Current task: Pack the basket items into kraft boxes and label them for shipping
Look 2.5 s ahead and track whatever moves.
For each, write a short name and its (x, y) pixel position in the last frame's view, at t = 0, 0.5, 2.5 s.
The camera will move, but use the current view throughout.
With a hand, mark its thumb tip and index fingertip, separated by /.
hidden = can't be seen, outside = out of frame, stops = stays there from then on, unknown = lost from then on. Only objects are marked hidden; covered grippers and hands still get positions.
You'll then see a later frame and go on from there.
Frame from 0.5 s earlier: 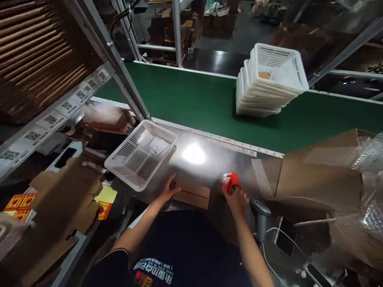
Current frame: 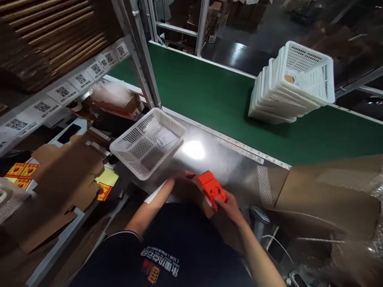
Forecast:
orange tape dispenser: (212, 189) (206, 200) hidden
right hand: (213, 196)/(212, 195) (204, 209)/(206, 209) unknown

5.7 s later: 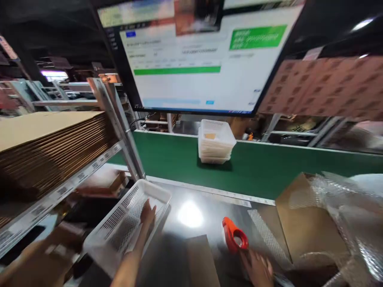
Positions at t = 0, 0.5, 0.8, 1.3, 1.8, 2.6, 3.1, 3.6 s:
white shipping label: (156, 209) (156, 209) (156, 209) (153, 205) (216, 259) (233, 286) outside (197, 260)
right hand: (244, 253)/(241, 249) (231, 250)/(227, 244) (215, 248)/(212, 241) (238, 278)/(236, 272) (207, 234)/(205, 242) (220, 272)/(212, 264) (222, 270)/(220, 270) (201, 236)/(199, 235)

